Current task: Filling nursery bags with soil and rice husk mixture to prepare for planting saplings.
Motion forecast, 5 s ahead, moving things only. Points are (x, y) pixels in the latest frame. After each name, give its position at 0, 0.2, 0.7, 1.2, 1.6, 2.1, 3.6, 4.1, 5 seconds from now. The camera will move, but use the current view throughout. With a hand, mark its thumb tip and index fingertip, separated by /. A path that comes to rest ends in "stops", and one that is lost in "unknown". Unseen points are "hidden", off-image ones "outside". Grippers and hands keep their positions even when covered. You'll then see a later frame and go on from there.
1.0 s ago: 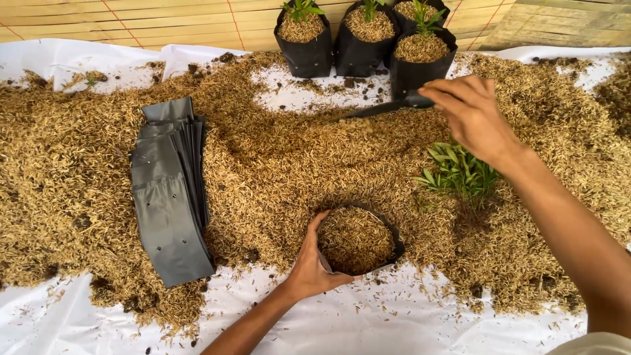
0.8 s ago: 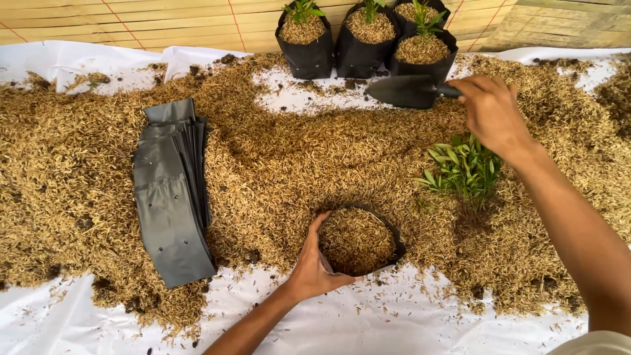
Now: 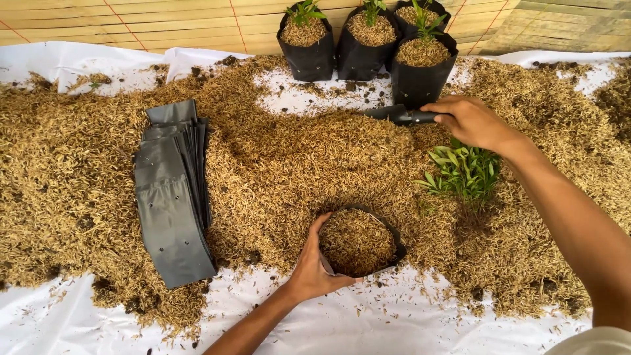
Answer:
black garden trowel: (404, 115) (420, 114) (457, 142) (427, 162) (409, 169) (407, 172) (408, 198) (452, 136) (395, 171)
right hand: (443, 117)/(423, 108) (463, 122)/(448, 107) (509, 134)/(509, 120) (463, 153)/(459, 146) (431, 167)/(428, 157) (428, 171)/(426, 159) (443, 184)/(445, 175) (489, 129)/(490, 117) (414, 169)/(415, 157)

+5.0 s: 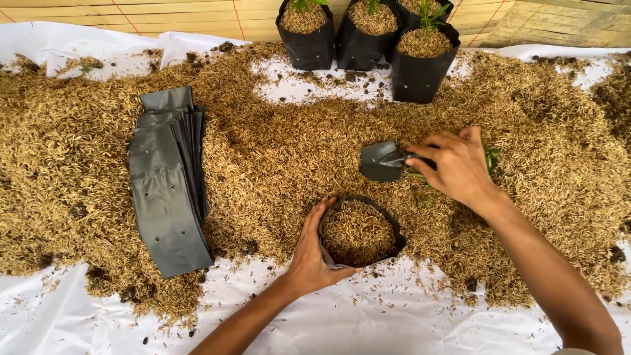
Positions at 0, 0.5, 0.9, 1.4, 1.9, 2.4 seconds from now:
black garden trowel: (392, 161) (418, 155) (416, 194) (437, 138) (385, 144) (382, 155)
left hand: (363, 268)/(324, 202) (362, 266)/(321, 201) (358, 276)/(325, 202) (353, 245)/(354, 237) (360, 240)/(350, 230) (366, 251)/(347, 241)
right hand: (411, 160)/(413, 147) (446, 160)/(445, 145) (445, 197)/(447, 171) (473, 140)/(486, 133) (414, 160)/(415, 165) (425, 178)/(415, 169)

